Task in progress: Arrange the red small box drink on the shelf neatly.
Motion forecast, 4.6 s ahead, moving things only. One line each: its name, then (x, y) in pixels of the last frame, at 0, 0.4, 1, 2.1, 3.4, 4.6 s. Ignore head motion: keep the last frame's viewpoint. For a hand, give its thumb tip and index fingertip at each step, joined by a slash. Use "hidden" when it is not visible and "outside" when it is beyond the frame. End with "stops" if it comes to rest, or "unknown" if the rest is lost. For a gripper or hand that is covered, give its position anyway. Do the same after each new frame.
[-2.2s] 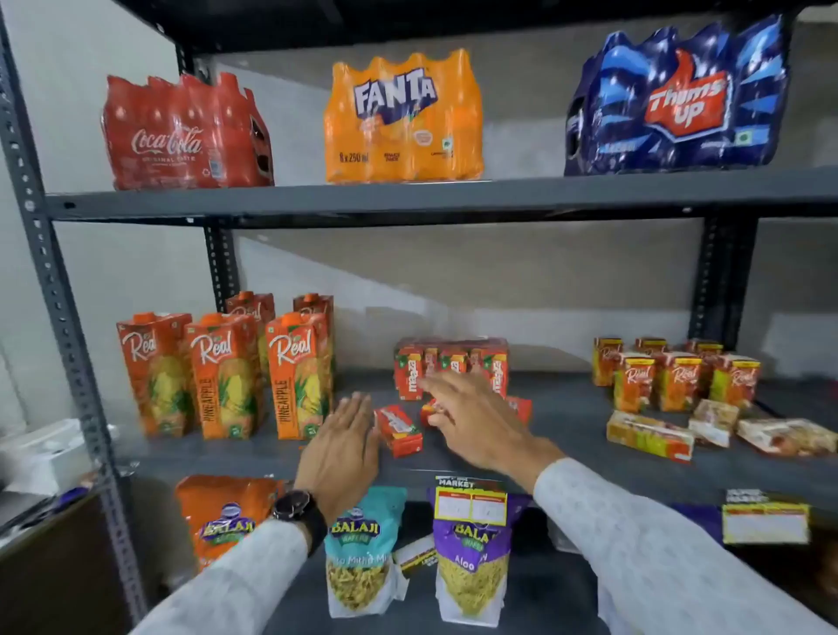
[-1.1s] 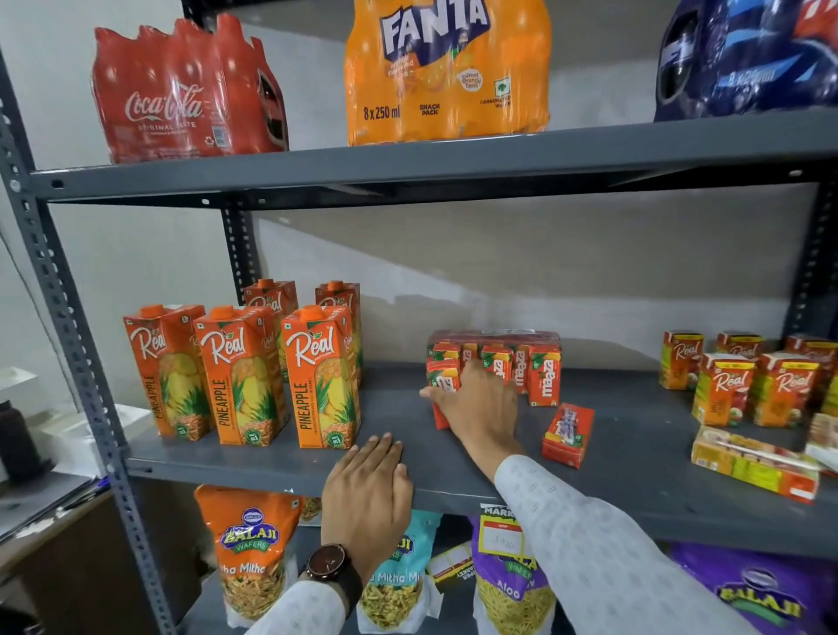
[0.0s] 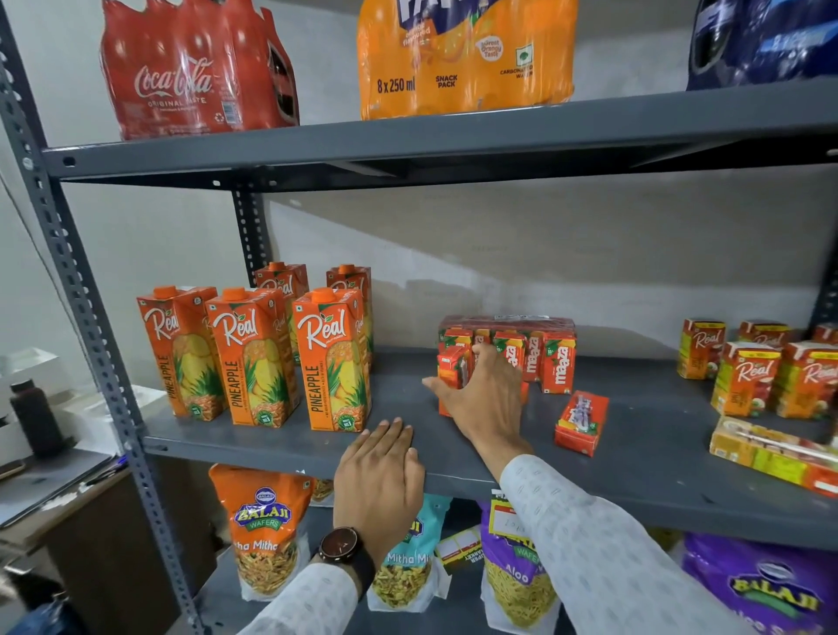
small red Maaza carton: (483, 411) (483, 411) (483, 411) (515, 383) stops
left hand: (409, 452)/(408, 437) (409, 453)/(408, 438) (410, 451)/(407, 431) (438, 446)/(431, 429) (435, 451)/(429, 440) (489, 449)/(483, 424)
right hand: (427, 376)/(476, 349) (441, 377)/(469, 355) (491, 362)/(489, 332) (488, 377)/(538, 352) (508, 371)/(516, 346) (591, 415)/(551, 383)

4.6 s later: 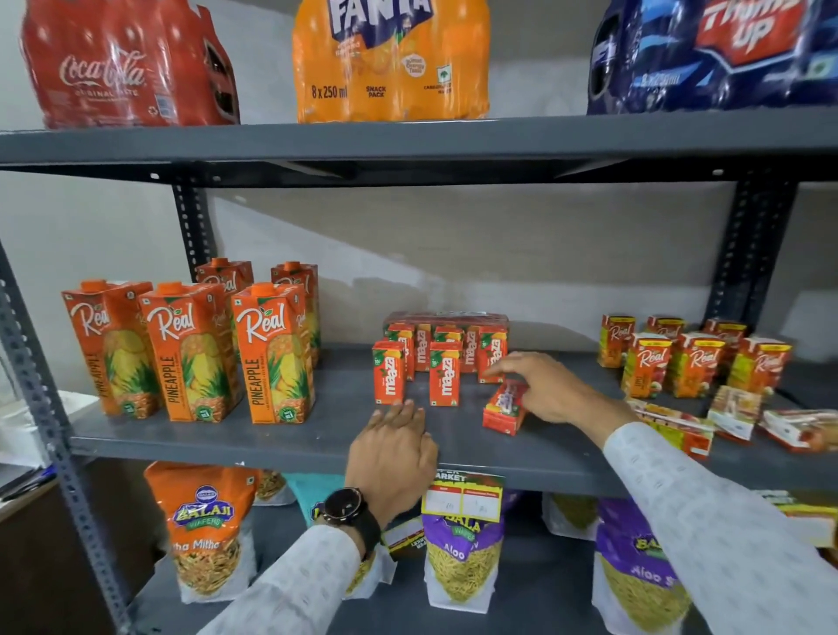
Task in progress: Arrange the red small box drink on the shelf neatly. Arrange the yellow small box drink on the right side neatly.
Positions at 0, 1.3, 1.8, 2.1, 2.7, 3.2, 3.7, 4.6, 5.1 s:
small red Maaza carton: (505, 406) (501, 374) stops
small yellow-orange Real carton: (800, 429) (800, 429) (800, 429) (800, 429) (800, 429) (800, 429) (775, 426) (795, 388) (797, 387)
left hand: (422, 433)/(420, 412) (456, 440)/(447, 417) (456, 440)/(447, 416) (458, 440)/(449, 414) (457, 441)/(448, 417) (494, 447)/(481, 429) (649, 448)/(599, 415) (653, 449)/(604, 415) (667, 453)/(607, 416)
right hand: (516, 400)/(483, 372) (475, 377)/(514, 359) (475, 377)/(510, 356) (485, 375)/(509, 354) (494, 373)/(507, 354) (547, 421)/(543, 386) (811, 432)/(796, 407) (767, 395)/(827, 397) (779, 393)/(814, 387)

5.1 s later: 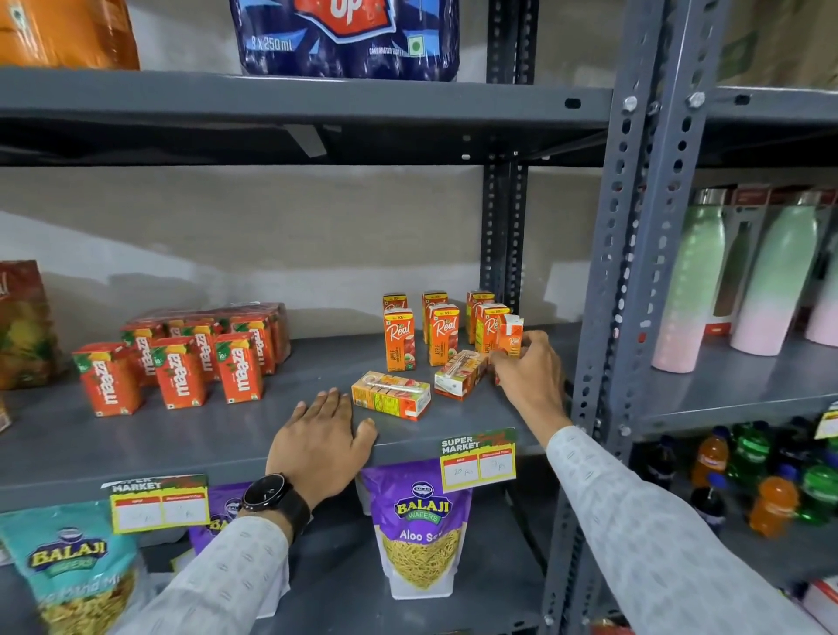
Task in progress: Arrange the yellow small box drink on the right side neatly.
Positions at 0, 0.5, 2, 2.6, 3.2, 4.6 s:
small yellow-orange Real carton: (461, 374) (461, 374) (451, 380) (447, 346) stops
right hand: (488, 350)/(515, 342) (502, 352)/(525, 338) (469, 380)/(428, 356) (422, 349)/(465, 335) (434, 354)/(468, 317) (384, 387)/(406, 372)

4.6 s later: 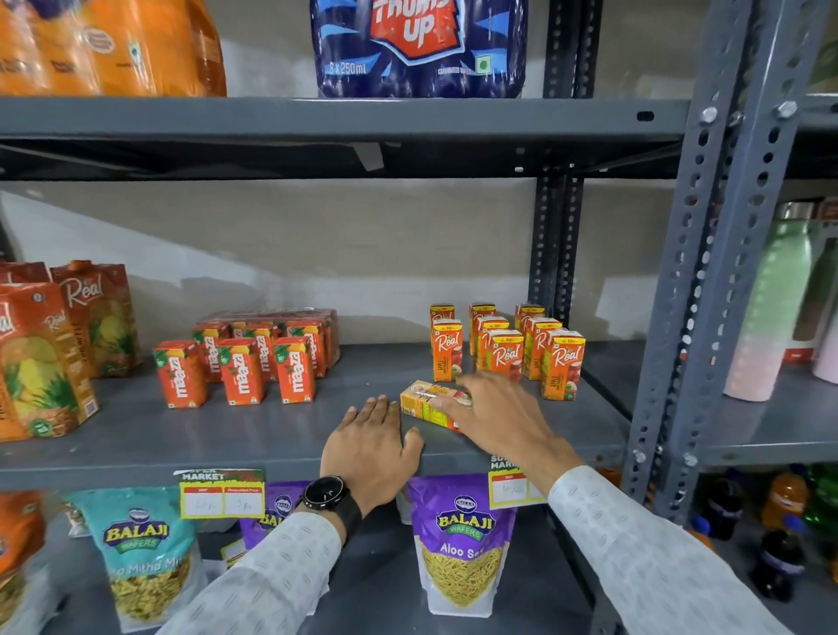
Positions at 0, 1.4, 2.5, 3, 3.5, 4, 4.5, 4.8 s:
small yellow-orange Real carton: (563, 365) (563, 365) (563, 365) (563, 365) (563, 365) (563, 365) (561, 364) (541, 365)
small yellow-orange Real carton: (435, 405) (442, 370) (449, 364) (445, 369) (446, 367) (447, 366) (458, 364) (473, 364)
left hand: (412, 427)/(394, 400) (413, 428)/(392, 399) (412, 428)/(391, 400) (412, 428)/(393, 400) (413, 427)/(392, 399) (418, 406)/(405, 393) (456, 380)/(447, 364) (472, 376)/(461, 361)
right hand: (434, 398)/(455, 383) (443, 377)/(430, 324) (433, 372)/(466, 344) (435, 377)/(467, 352) (446, 382)/(466, 358) (531, 366)/(529, 345) (557, 369)/(571, 350) (538, 366)/(551, 347)

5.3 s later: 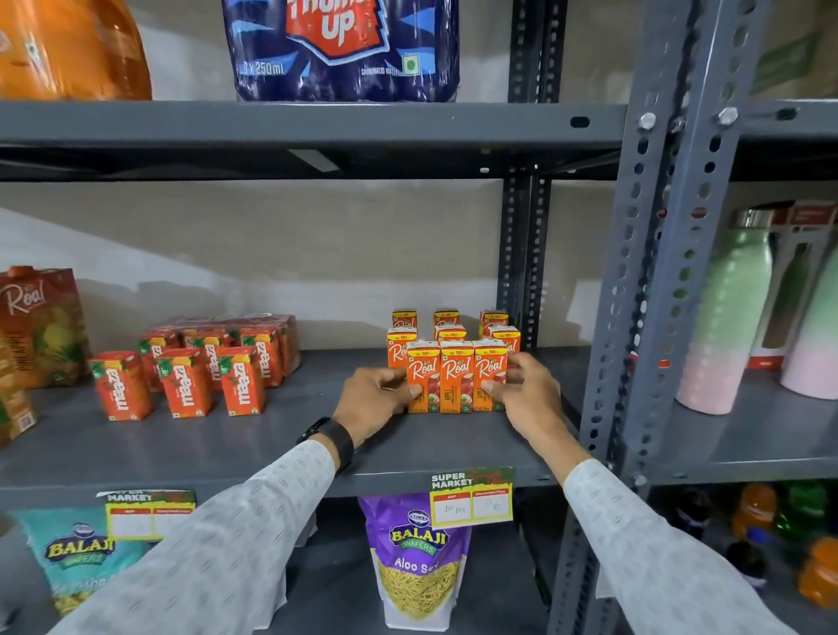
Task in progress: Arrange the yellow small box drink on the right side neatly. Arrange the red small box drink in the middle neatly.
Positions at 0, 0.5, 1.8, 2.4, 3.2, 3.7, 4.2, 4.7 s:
small red Maaza carton: (122, 386) (122, 386) (122, 386) (122, 386) (117, 385) (143, 386) (146, 384) (134, 391)
small red Maaza carton: (241, 381) (241, 381) (241, 381) (241, 381) (240, 380) (223, 382) (216, 382) (207, 390)
small yellow-orange Real carton: (490, 376) (486, 390) (491, 414) (507, 413) stops
small yellow-orange Real carton: (457, 377) (449, 391) (449, 417) stops
small yellow-orange Real carton: (423, 377) (413, 392) (406, 419) (398, 417) stops
left hand: (421, 388)/(415, 373) (411, 404)/(410, 389) (402, 434)/(395, 405) (274, 422)/(273, 384) (121, 397)/(117, 369) (147, 392)/(148, 368) (147, 395)/(150, 370) (138, 402)/(139, 380)
right hand: (481, 380)/(498, 357) (477, 398)/(491, 370) (480, 425)/(499, 392) (380, 385)/(388, 347) (231, 394)/(253, 365) (212, 391)/(236, 367) (203, 391)/(232, 366) (192, 397)/(221, 371)

